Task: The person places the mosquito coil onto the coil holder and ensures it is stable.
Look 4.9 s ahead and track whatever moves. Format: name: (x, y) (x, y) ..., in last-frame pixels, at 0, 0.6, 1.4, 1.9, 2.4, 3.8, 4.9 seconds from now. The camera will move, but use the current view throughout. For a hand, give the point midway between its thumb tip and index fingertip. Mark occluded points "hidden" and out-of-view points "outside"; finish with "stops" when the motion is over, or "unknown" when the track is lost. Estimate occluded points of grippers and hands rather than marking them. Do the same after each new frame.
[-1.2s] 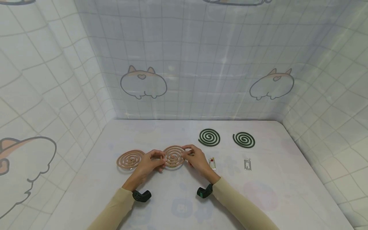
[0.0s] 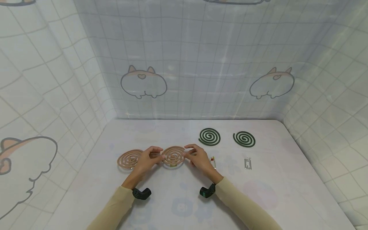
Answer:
left hand: (158, 154) (159, 151) (164, 143) (173, 140) (181, 137) (200, 138) (199, 135)
right hand: (179, 152) (181, 150) (184, 146) (188, 143) (195, 140) (211, 137) (214, 135)

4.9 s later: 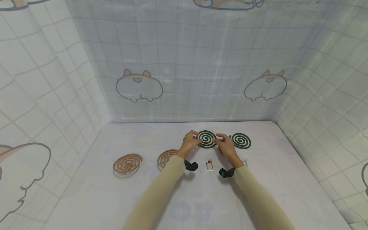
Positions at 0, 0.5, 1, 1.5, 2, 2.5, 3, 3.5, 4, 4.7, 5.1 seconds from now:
green mosquito coil: (206, 139) (206, 139) (206, 139) (207, 138) (208, 138) (208, 137) (210, 138) (209, 139) (210, 142) (210, 146) (211, 148)
left hand: (195, 138) (194, 137) (195, 137) (194, 138) (196, 138) (196, 137) (198, 137) (199, 138) (199, 141) (200, 146) (201, 148)
right hand: (210, 137) (210, 139) (210, 138) (210, 137) (211, 136) (211, 135) (212, 135) (212, 137) (212, 139) (213, 144) (215, 146)

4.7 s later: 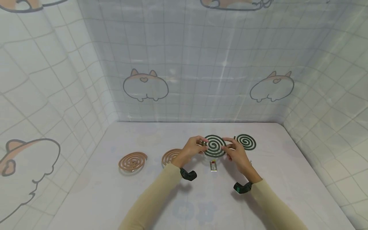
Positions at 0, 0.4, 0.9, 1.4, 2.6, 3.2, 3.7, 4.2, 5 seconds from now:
green mosquito coil: (214, 146) (215, 148) (216, 152) (217, 156) (215, 161) stops
left hand: (204, 146) (205, 148) (206, 152) (206, 156) (205, 161) stops
right hand: (218, 144) (219, 146) (220, 150) (220, 153) (220, 158) stops

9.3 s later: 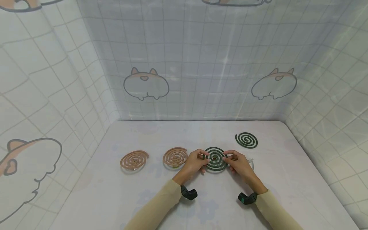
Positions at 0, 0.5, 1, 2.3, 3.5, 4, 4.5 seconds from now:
left hand: (205, 159) (205, 160) (204, 160) (217, 147) (241, 144) stops
right hand: (219, 157) (219, 157) (220, 157) (234, 148) (250, 140) (254, 139) (255, 139)

